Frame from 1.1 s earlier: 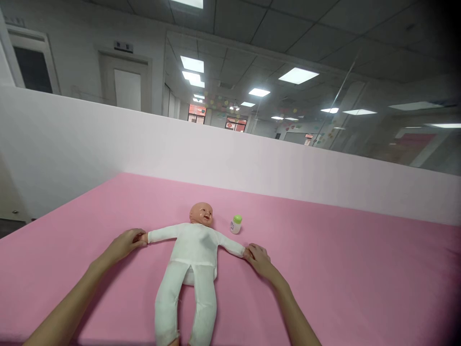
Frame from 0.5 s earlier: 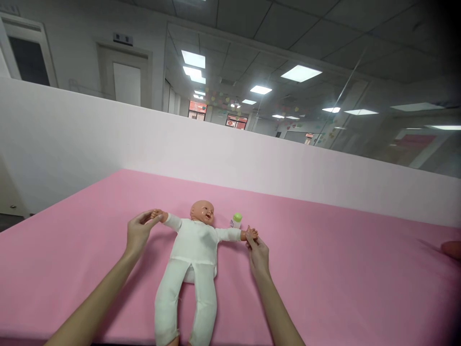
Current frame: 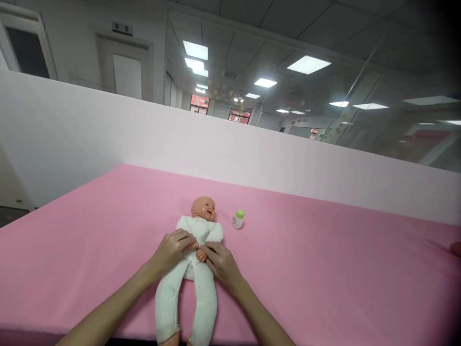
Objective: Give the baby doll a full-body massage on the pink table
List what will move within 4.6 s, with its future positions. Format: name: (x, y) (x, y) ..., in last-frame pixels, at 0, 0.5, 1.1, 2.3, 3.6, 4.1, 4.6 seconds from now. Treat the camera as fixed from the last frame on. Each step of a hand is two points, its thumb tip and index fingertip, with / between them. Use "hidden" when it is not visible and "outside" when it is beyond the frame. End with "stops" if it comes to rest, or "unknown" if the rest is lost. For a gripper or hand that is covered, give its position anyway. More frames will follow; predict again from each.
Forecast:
right hand: (205, 252)/(197, 248) (252, 235)/(254, 239) (204, 249)/(195, 246) (203, 249)/(198, 246) (203, 251)/(198, 249) (247, 234)/(249, 237) (211, 244)/(211, 241)

